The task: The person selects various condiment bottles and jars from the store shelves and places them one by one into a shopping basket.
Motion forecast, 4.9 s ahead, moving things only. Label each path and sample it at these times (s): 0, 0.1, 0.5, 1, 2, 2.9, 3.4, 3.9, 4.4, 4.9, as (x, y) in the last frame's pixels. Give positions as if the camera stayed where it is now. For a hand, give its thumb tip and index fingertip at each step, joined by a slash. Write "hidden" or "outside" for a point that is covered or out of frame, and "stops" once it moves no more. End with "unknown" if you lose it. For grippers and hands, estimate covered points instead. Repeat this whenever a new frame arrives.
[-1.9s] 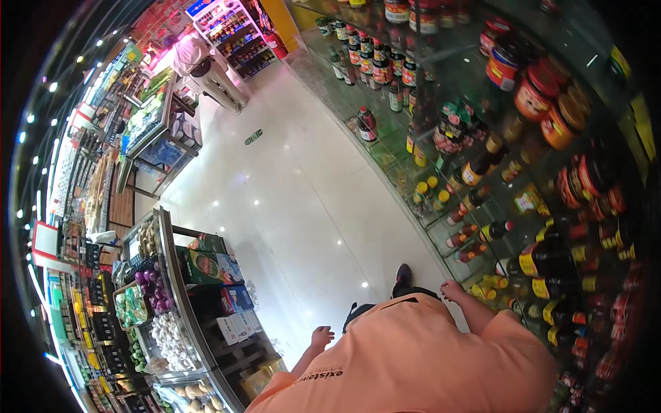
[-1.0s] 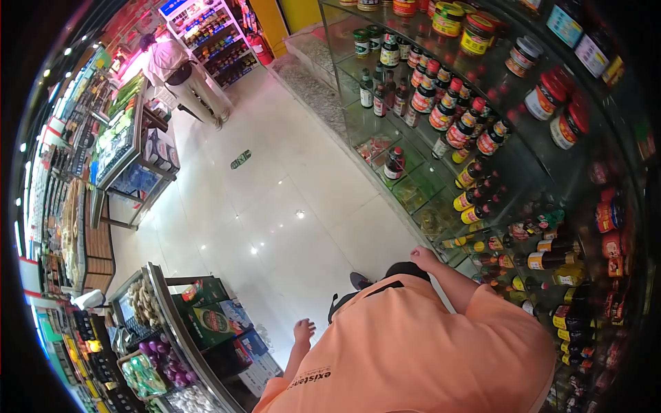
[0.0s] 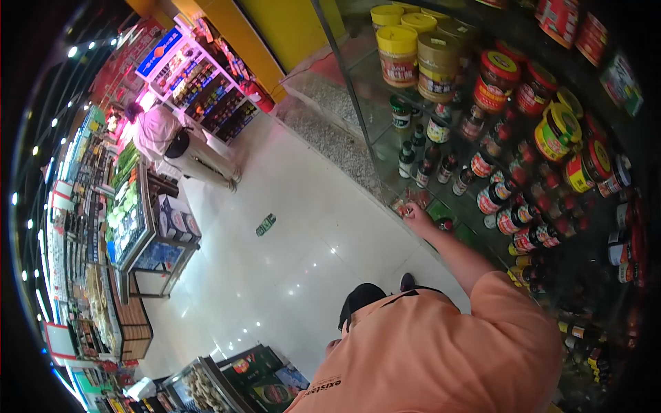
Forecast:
dark sauce bottle with pale green label: (406, 161) (406, 161) (406, 161) (396, 175) (456, 352) (506, 404) outside outside outside hidden
left hand: (340, 338)/(340, 338) (333, 323)/(333, 323) (290, 273)/(291, 275) (273, 259)/(274, 261) (452, 335)/(462, 329) (530, 382)/(522, 387) (543, 405)/(535, 408) outside outside outside
right hand: (405, 220)/(407, 206) (401, 211)/(404, 198) (394, 161)/(412, 149) (387, 167)/(394, 161) (477, 393)/(471, 391) outside outside unknown

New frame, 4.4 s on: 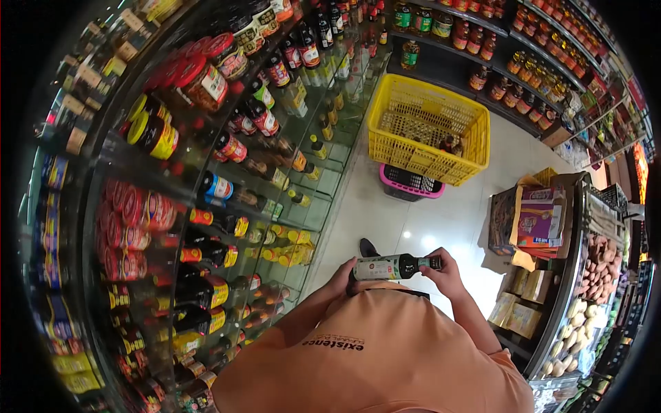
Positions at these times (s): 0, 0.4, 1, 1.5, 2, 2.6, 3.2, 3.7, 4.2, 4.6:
dark sauce bottle with pale green label: (393, 267) (404, 172) (442, 106) (435, 129) (431, 136) (429, 117) stops
brown bottle with gold cap and tan label: hidden (291, 152) (291, 152) (291, 152) (291, 152) (290, 155) (375, 114) (420, 85) (422, 114) (418, 132)
left hand: (352, 257)/(365, 266) (341, 201)/(348, 203) (345, 272)/(344, 276) (378, 249)/(374, 253) (331, 178)/(318, 180) (297, 155)/(278, 156) (383, 130)/(366, 113) (383, 140)/(372, 131) (393, 277)/(385, 278) (386, 282)/(381, 285)
right hand: (422, 269)/(428, 263) (433, 175)/(440, 170) (444, 107)/(449, 104) (439, 129)/(438, 124) (434, 135)/(434, 130) (437, 121)/(439, 118) (388, 109)/(374, 96) (432, 86)/(429, 78) (422, 111)/(427, 106) (418, 127)/(422, 122)

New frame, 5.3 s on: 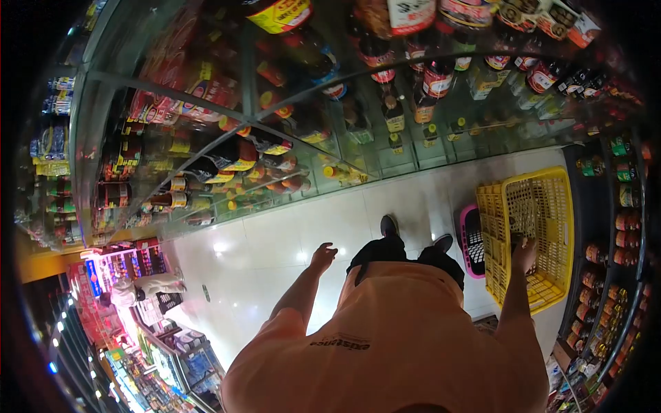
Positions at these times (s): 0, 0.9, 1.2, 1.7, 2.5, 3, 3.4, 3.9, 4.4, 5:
yellow squeeze bottle with orange-red cap: hidden (337, 176) (338, 176) (350, 214) (524, 257) (557, 274) (580, 259) (543, 223) (525, 224) (526, 227)
left hand: (337, 250)/(332, 244) (340, 185)/(325, 167) (335, 186)/(331, 175) (343, 220)/(337, 205) (491, 279)/(495, 253) (525, 281)/(523, 278) (525, 229)/(524, 231) (376, 254)/(374, 246) (387, 246)/(384, 243) (388, 220)/(386, 218)
right hand: (517, 241)/(527, 239) (485, 252)/(496, 247) (485, 252)/(496, 246) (488, 255)/(499, 249) (536, 273)/(543, 246) (583, 283)/(589, 247) (586, 270)/(595, 248) (539, 225)/(547, 222) (523, 227)/(530, 222) (592, 78)/(602, 73)

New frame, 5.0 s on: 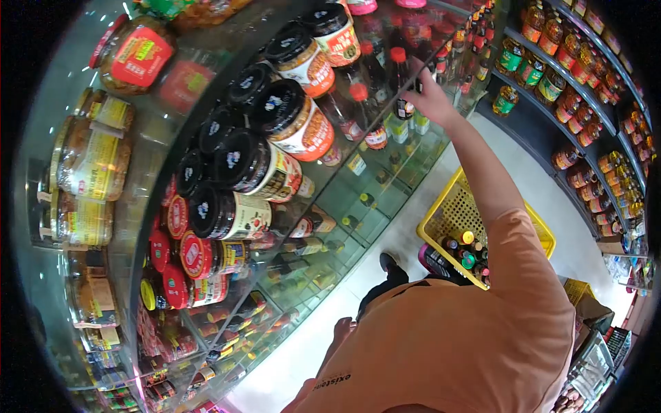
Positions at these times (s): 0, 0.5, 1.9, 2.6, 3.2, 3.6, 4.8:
dark soy sauce bottle with red cap: (403, 91) (432, 113) (466, 215) (451, 228) stops
black-lidded jar with orange and white label: (294, 121) (294, 121) (294, 121) (294, 121) (294, 121) (306, 112) (517, 239)
left hand: (351, 319)/(350, 317) (358, 292)/(355, 287) (365, 312)/(368, 312) (362, 327)/(365, 325) (343, 301)/(347, 305) (344, 288)/(345, 287) (436, 274)/(436, 272)
right hand: (406, 90)/(414, 67) (424, 120)/(434, 99) (474, 221)/(478, 214) (461, 235)/(461, 227) (400, 138)/(410, 104) (302, 155)/(316, 92) (522, 246)/(526, 240)

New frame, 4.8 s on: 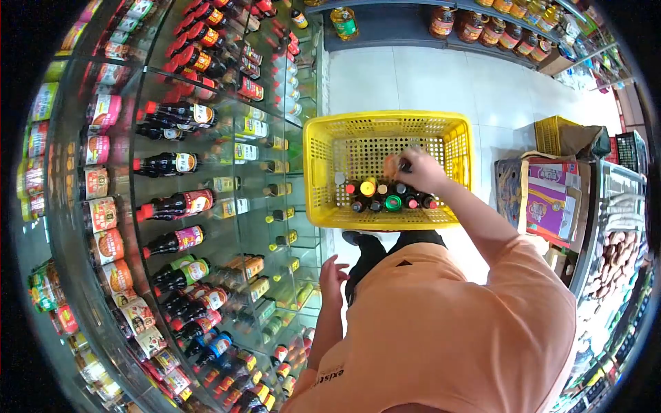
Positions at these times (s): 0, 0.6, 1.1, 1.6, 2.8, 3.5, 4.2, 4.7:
black-lidded jar with orange and white label: (397, 166) (425, 169) (426, 164) (427, 174) (427, 174) (427, 174) hidden hidden
pickle jar with green lid and green label: (48, 286) (48, 286) (48, 286) (48, 286) (98, 353) (334, 263) (405, 156) (404, 166)
left hand: (331, 263)/(337, 257) (368, 357)/(364, 354) (362, 342)/(362, 340) (357, 330)/(357, 328) (284, 311)/(285, 306) (307, 261)/(325, 252) (342, 312)/(344, 309) (378, 352)/(380, 352)
right hand: (399, 176)/(404, 163) (422, 171)/(425, 160) (418, 157)/(422, 149) (210, 168)/(206, 162) (123, 396)/(61, 341) (350, 276)/(321, 251) (405, 166)/(404, 151) (403, 173)/(404, 160)

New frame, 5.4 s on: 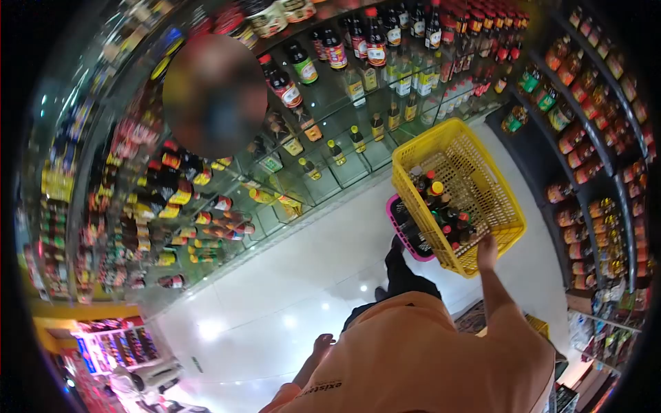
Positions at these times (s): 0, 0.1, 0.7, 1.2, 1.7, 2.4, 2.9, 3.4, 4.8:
chili sauce jar with red lid: hidden hidden hidden hidden hidden (546, 25) (546, 25) (546, 25) (535, 35)
yellow shopping basket: (459, 196) (458, 198) (464, 202) (482, 207) (490, 202) (482, 182) (488, 176) (491, 165) (526, 72)
left hand: (333, 337)/(332, 333) (335, 345)/(336, 341) (365, 318)/(366, 318) (497, 269)/(493, 267) (527, 232)/(522, 226) (511, 187)/(500, 189) (507, 187)/(502, 195) (508, 180)/(502, 190) (532, 57)/(516, 51)
right hand: (481, 241)/(483, 238) (478, 263)/(478, 259) (478, 336)/(479, 333) (513, 346)/(511, 346) (533, 335)/(529, 335) (580, 256)/(578, 256) (578, 200)/(577, 201) (557, 64)/(554, 60) (536, 47)/(524, 45)

